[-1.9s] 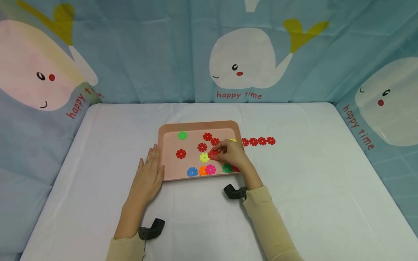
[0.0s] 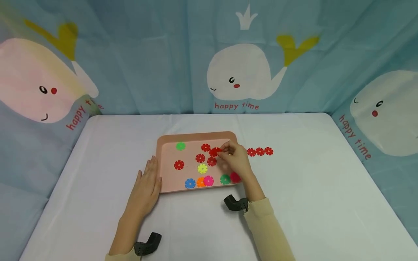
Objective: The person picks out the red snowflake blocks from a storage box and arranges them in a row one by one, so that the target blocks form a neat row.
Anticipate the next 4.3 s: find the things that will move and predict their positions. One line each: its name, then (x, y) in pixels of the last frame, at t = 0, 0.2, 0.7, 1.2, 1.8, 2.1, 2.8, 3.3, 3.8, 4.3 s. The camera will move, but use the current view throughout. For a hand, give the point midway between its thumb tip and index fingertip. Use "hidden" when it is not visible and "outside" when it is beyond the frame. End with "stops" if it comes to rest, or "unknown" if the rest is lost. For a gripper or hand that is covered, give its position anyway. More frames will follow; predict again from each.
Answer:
red snowflake block: (214, 152) (227, 147) (252, 144) (265, 140) (277, 148) stops
right hand: (216, 152) (226, 148) (252, 145) (266, 141) (277, 147) (278, 147) (279, 146) (281, 147) (281, 147) (271, 144)

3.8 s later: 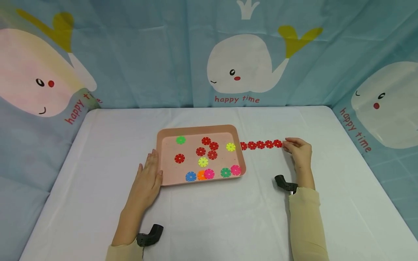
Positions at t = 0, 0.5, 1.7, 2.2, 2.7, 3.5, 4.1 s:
right hand: (282, 141) (272, 138) (212, 149) (208, 154) (208, 156) (208, 156) (214, 149)

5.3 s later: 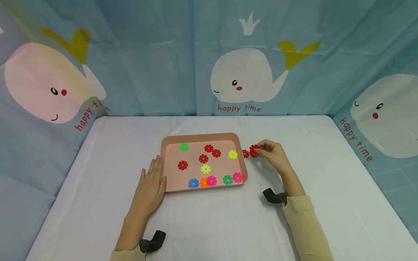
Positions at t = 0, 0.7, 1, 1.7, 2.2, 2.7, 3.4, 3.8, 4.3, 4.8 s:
red snowflake block: (254, 149) (270, 147) (276, 147) (287, 147) (289, 149) stops
right hand: (253, 149) (268, 147) (275, 147) (287, 147) (288, 149) (290, 150) (293, 149) (292, 148) (272, 142) (237, 139)

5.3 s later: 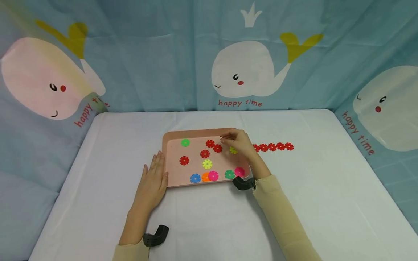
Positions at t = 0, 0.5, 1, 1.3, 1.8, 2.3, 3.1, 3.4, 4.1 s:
red snowflake block: (217, 148) (217, 148) (217, 148) (217, 149) (218, 149) (225, 144) (236, 142) (242, 141) (247, 143)
right hand: (217, 139) (212, 146) (212, 149) (212, 150) (212, 150) (220, 144) (231, 141) (238, 139) (243, 140)

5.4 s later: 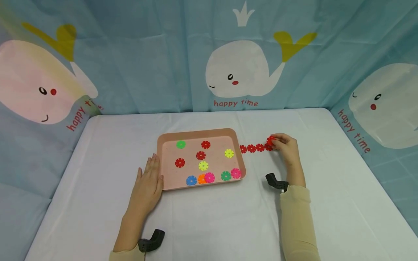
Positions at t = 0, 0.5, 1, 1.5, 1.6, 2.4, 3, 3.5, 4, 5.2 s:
red snowflake block: (271, 141) (283, 141) (295, 143) stops
right hand: (269, 138) (281, 139) (294, 141) (296, 144) (297, 144) (296, 144) (297, 144) (299, 145) (296, 140) (220, 136)

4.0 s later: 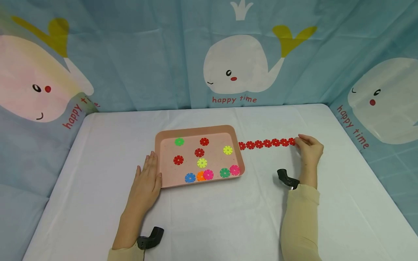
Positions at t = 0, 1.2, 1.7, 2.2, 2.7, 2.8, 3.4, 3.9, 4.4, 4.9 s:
red snowflake block: (204, 141) (204, 141) (204, 141) (204, 141) (204, 142) (203, 144) (204, 147) (206, 143) (212, 135) (227, 133)
right hand: (295, 136) (218, 133) (202, 131) (201, 139) (200, 142) (200, 143) (201, 148) (203, 144) (209, 136) (224, 133)

